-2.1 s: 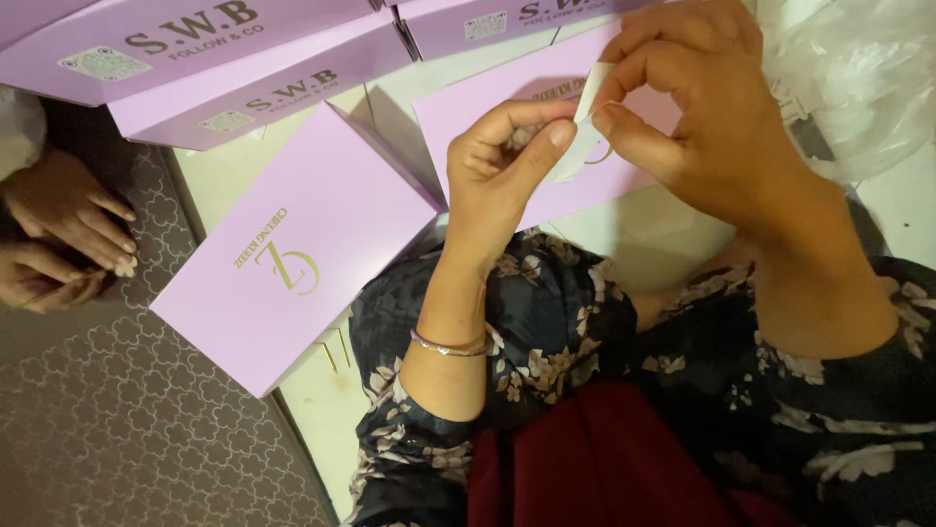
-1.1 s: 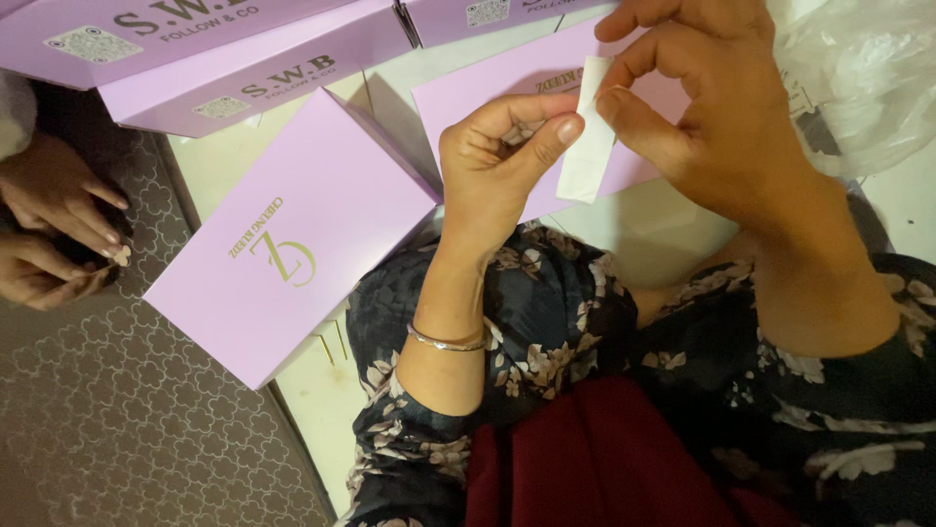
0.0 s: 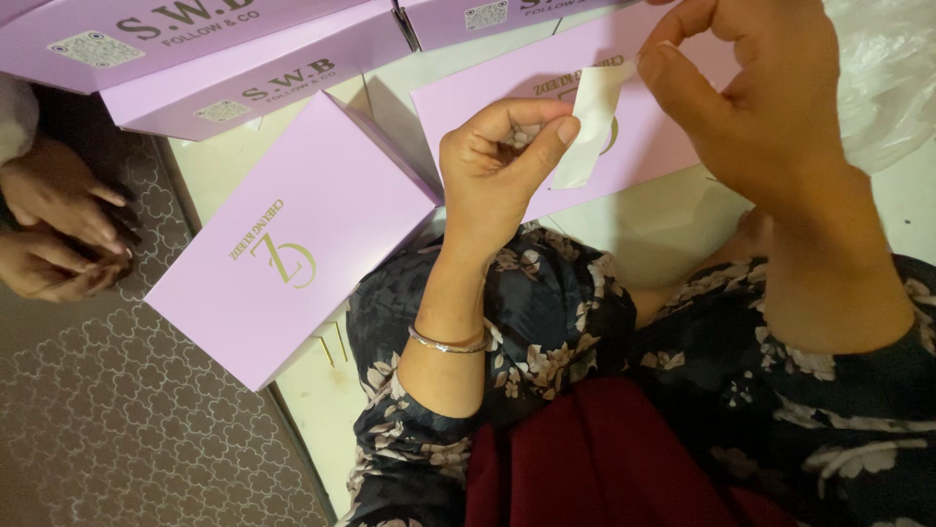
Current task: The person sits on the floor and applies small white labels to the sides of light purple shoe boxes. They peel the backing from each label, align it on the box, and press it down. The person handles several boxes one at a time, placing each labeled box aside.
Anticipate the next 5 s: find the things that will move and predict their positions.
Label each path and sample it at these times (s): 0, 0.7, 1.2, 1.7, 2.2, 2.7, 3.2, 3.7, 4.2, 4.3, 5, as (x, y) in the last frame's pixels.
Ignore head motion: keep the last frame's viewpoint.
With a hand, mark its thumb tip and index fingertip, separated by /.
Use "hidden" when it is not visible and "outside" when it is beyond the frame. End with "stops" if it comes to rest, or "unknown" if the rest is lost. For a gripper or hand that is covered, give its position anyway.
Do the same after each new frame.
white label strip: (588, 126) (581, 149) (577, 155) (561, 173) (558, 199) (494, 210) (477, 208) (475, 207) (443, 211) (429, 196) (424, 201)
thin translucent peeled backing piece: (626, 69) (612, 98) (604, 94) (585, 119) (569, 140) (529, 148) (518, 148) (521, 140) (544, 152) (541, 159) (578, 178)
left hand: (571, 124)/(569, 106) (563, 130)/(573, 135) (556, 143)/(562, 134) (546, 163)/(547, 154) (549, 200)/(549, 191) (496, 210)/(498, 202) (463, 200)/(468, 200) (454, 199)/(461, 195) (414, 199)/(423, 199) (410, 197)/(419, 198) (391, 189)/(403, 190)
right hand: (687, 64)/(689, 65) (639, 110)/(642, 114) (631, 109)/(616, 106) (584, 176)/(598, 156) (575, 196)/(577, 193) (506, 200)/(510, 201) (479, 198)/(487, 197) (473, 189)/(485, 185) (476, 190)/(485, 193) (475, 188)/(485, 192) (653, 112)/(636, 153)

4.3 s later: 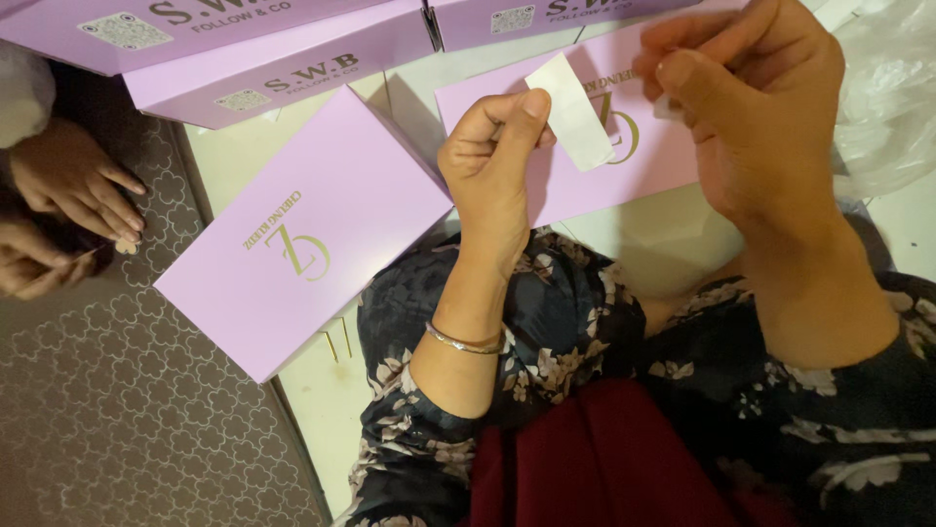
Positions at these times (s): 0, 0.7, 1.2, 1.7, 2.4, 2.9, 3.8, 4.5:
white label strip: (569, 113) (632, 75) (585, 117) (607, 86) (635, 56) (609, 73) (632, 85) (631, 93)
thin translucent peeled backing piece: (665, 102) (720, 126) (720, 126) hidden hidden hidden hidden hidden
left hand: (540, 113)/(549, 119) (577, 48)/(592, 56) (550, 114)/(561, 107) (576, 77)/(588, 80) (605, 58)/(613, 53) (574, 72)/(586, 75) (623, 107)/(612, 95) (621, 108)/(609, 102)
right hand: (683, 77)/(706, 80) outside (689, 110)/(714, 36) (674, 147)/(688, 38) (677, 158)/(677, 138) (667, 114)/(689, 96) (653, 98)/(664, 98) (642, 83)/(669, 81)

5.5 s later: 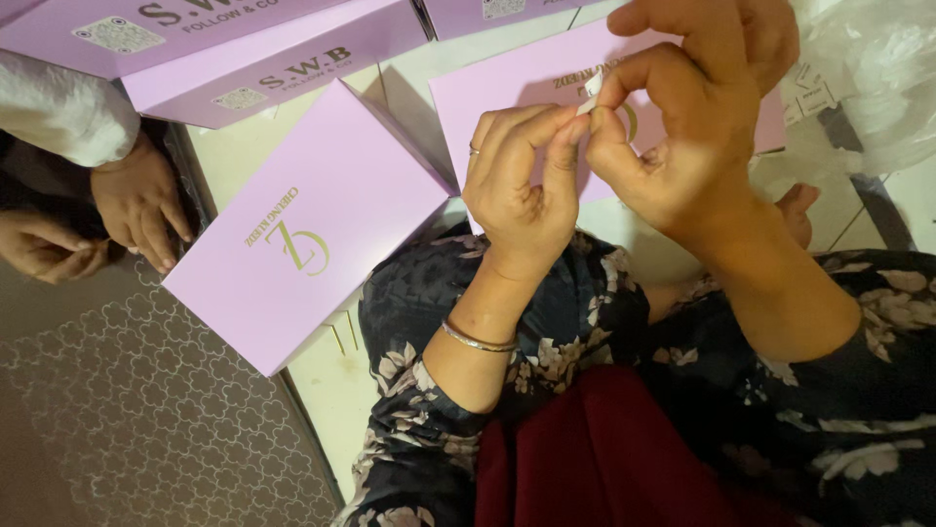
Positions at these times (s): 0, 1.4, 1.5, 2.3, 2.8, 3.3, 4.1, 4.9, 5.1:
white label strip: (589, 100) (579, 124) (579, 121) (545, 95) (566, 33) (578, 34) (569, 33) (566, 48) (572, 49)
left hand: (583, 117)/(570, 112) (587, 117)/(587, 112) (584, 118)/(586, 106) (542, 102)/(527, 49) (558, 99)/(498, 73) (584, 100)/(570, 85) (567, 93)/(554, 89) (565, 97)/(560, 102) (563, 91)/(572, 104)
right hand: (610, 110)/(621, 111) (613, 96)/(612, 93) (613, 89)/(608, 88) (619, 118)/(611, 109) (608, 87)/(610, 77) (606, 91)/(601, 79) (590, 95)/(592, 78) (590, 94)/(589, 94) (595, 89)/(588, 85)

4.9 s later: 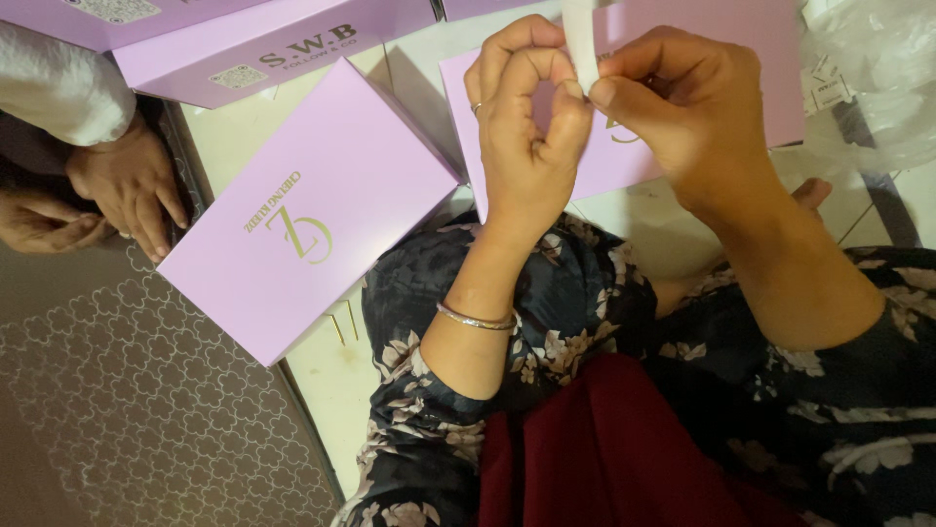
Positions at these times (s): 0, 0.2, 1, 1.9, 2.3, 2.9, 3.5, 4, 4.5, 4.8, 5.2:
white label strip: (581, 41) (587, 42) (581, 46) (588, 36) (577, 33) (594, 24) (585, 40) (577, 46) (586, 29) (581, 37) (571, 38)
left hand: (578, 91)/(573, 97) (577, 86)/(584, 98) (580, 83)/(569, 80) (578, 83)/(571, 87) (567, 82)/(563, 85) (588, 77)/(576, 67) (573, 83)/(563, 75) (565, 82)/(559, 79) (568, 79)/(570, 81) (577, 80)/(564, 76) (573, 80)/(563, 69)
right hand: (604, 89)/(602, 88) (609, 84)/(601, 80) (604, 87)/(607, 73) (604, 81)/(604, 76) (605, 77)/(603, 78) (625, 66)/(626, 56) (606, 82)/(603, 74) (603, 83)/(601, 76) (610, 63)/(617, 51) (606, 80)/(600, 76) (604, 82)/(598, 79)

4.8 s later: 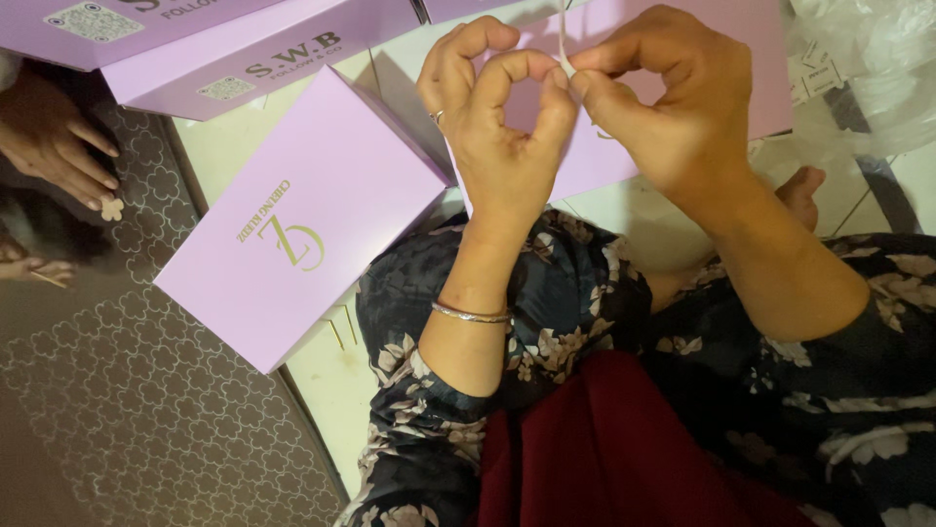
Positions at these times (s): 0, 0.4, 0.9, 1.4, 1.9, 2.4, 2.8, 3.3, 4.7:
white label strip: (563, 37) (553, 38) (560, 43) (568, 40) (561, 42) (586, 24) (587, 25) (585, 30) (556, 49)
left hand: (562, 79)/(548, 76) (558, 79)/(547, 69) (554, 83)/(563, 88) (552, 76)/(555, 78) (553, 75)/(542, 75) (565, 72)/(555, 66) (566, 79)/(554, 73) (564, 80)/(553, 72) (543, 80)/(525, 72)
right hand: (590, 78)/(585, 74) (589, 80)/(582, 77) (583, 80)/(572, 80) (596, 75)/(584, 71) (583, 80)/(583, 73) (594, 72)/(605, 58) (592, 79)/(605, 72) (587, 80)/(598, 74) (598, 81)/(593, 74)

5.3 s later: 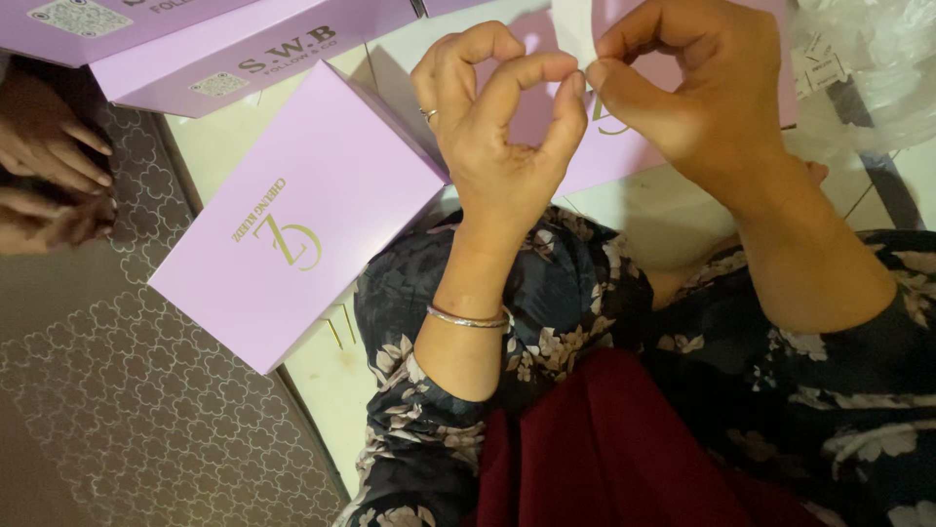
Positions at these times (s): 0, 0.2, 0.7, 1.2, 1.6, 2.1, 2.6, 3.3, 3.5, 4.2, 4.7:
white label strip: (575, 29) (579, 37) (585, 49) (585, 48) (580, 35) (578, 31) (599, 8) (599, 8) (599, 6) (578, 20) (584, 33)
left hand: (575, 83)/(564, 72) (571, 89)/(561, 80) (572, 95)/(560, 79) (567, 108)/(569, 110) (565, 89)/(559, 87) (569, 83)/(558, 78) (570, 72)/(558, 69) (556, 69)/(558, 67) (555, 68)/(555, 67) (548, 64)/(548, 69) (512, 54)/(563, 35)
right hand: (607, 69)/(609, 64) (604, 78)/(606, 69) (606, 85)/(609, 77) (592, 96)/(596, 91) (600, 88)/(605, 84) (604, 79)/(609, 74) (596, 73)/(609, 74) (587, 73)/(597, 77) (586, 73)/(598, 78) (590, 72)/(598, 73) (615, 74)/(605, 79)

